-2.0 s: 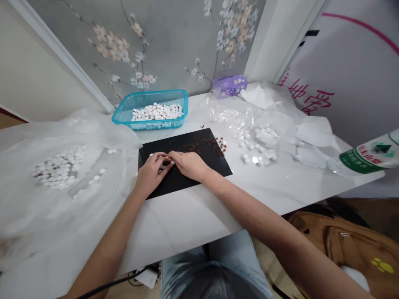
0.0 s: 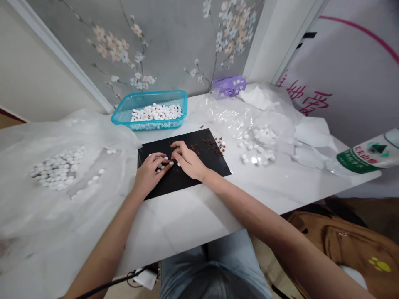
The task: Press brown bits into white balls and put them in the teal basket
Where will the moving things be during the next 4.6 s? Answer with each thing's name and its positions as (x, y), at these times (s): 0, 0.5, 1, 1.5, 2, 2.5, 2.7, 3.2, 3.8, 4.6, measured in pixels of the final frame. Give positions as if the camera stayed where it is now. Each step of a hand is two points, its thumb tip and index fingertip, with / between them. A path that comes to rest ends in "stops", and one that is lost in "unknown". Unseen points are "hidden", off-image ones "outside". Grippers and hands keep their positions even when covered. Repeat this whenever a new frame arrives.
right hand: (175, 154)/(171, 147) (173, 157)/(167, 151) (173, 158)/(167, 149) (174, 158)/(168, 148) (174, 158)/(168, 148) (178, 157)/(171, 147) (177, 158)/(170, 149) (175, 160)/(169, 158) (177, 156)/(172, 148) (196, 149)/(193, 147)

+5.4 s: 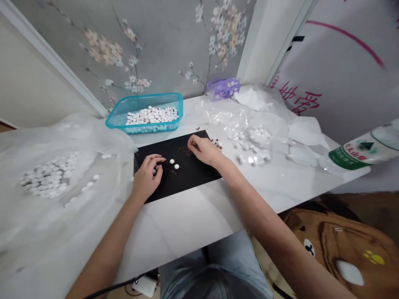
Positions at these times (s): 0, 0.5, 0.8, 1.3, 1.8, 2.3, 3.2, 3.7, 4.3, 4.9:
white ball: hidden hidden (155, 161) (155, 161) (165, 165) (165, 165) (162, 166) (161, 169) stops
left hand: (161, 166)/(165, 161) (154, 162)/(159, 156) (157, 163)/(159, 155) (160, 163)/(155, 156) (167, 168)/(163, 163) (167, 168)/(164, 166) (164, 169)/(162, 167) (164, 171)/(161, 170) stops
right hand: (191, 146)/(189, 148) (187, 149)/(185, 149) (184, 149)/(183, 150) (176, 149)/(177, 151) (168, 160)/(169, 163) (167, 161)/(168, 164) (165, 164)/(165, 166) (164, 167)/(166, 171) stops

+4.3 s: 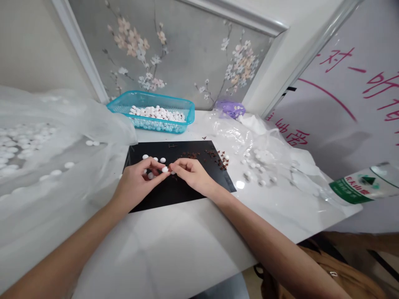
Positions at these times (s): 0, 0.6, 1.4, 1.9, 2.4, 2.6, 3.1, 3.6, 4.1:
left hand: (168, 173)/(161, 172) (168, 173)/(161, 172) (167, 174)/(163, 173) (168, 176)/(165, 174) (169, 174)/(163, 174) (170, 174)/(165, 173) (170, 175)/(166, 174) (169, 176)/(166, 174) (150, 166)/(163, 161)
right hand: (169, 165)/(171, 173) (168, 166)/(171, 174) (168, 168)/(174, 175) (168, 170)/(176, 176) (177, 159)/(181, 165) (194, 146)/(197, 152) (196, 162)/(195, 162) (192, 158)/(190, 159) (192, 157)/(188, 158)

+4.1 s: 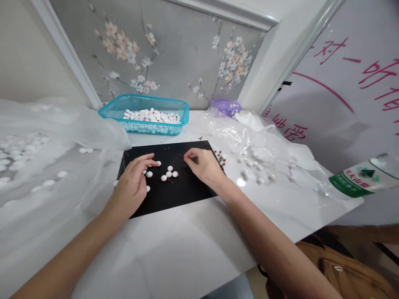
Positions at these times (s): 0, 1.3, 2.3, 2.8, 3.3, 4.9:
white ball: (149, 174) (140, 179) (232, 163) (236, 173) stops
white ball: hidden hidden hidden (114, 198) (108, 204) (182, 182)
left hand: (144, 172)/(157, 165) (142, 158)/(144, 182) (237, 168)/(232, 165) (238, 167)/(236, 155) (104, 211)/(103, 203) (184, 182)/(183, 183)

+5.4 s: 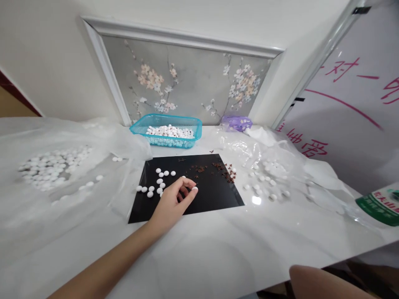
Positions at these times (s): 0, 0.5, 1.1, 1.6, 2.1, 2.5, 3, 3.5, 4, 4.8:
white ball: (195, 189) (194, 190) (185, 180) (178, 176) (184, 177) stops
left hand: (196, 189)/(195, 189) (196, 190)/(192, 187) (182, 179)/(182, 177) (182, 178)/(179, 173) (183, 178)/(186, 176) stops

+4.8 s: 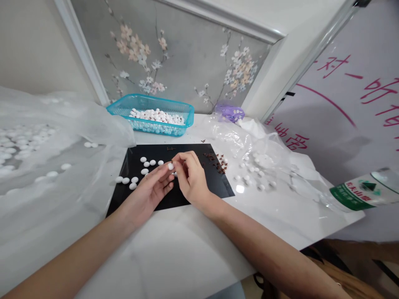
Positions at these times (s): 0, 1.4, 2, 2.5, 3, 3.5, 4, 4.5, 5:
white ball: (170, 166) (169, 165) (167, 165) (167, 164) (168, 164) (189, 148) (184, 157) (180, 155) (180, 155)
left hand: (168, 168)/(172, 166) (166, 165)/(171, 165) (165, 165)/(170, 166) (165, 165)/(171, 165) (164, 165)/(170, 164) (162, 162)/(173, 164) (148, 162)/(151, 159) (150, 167)/(155, 162) (160, 168)/(166, 165)
right hand: (176, 164)/(172, 164) (171, 169)/(170, 163) (170, 169)/(168, 166) (170, 168)/(167, 166) (169, 170)/(173, 156) (188, 150)/(187, 147) (186, 158)/(182, 154) (193, 158)/(190, 160) (189, 154)/(187, 156)

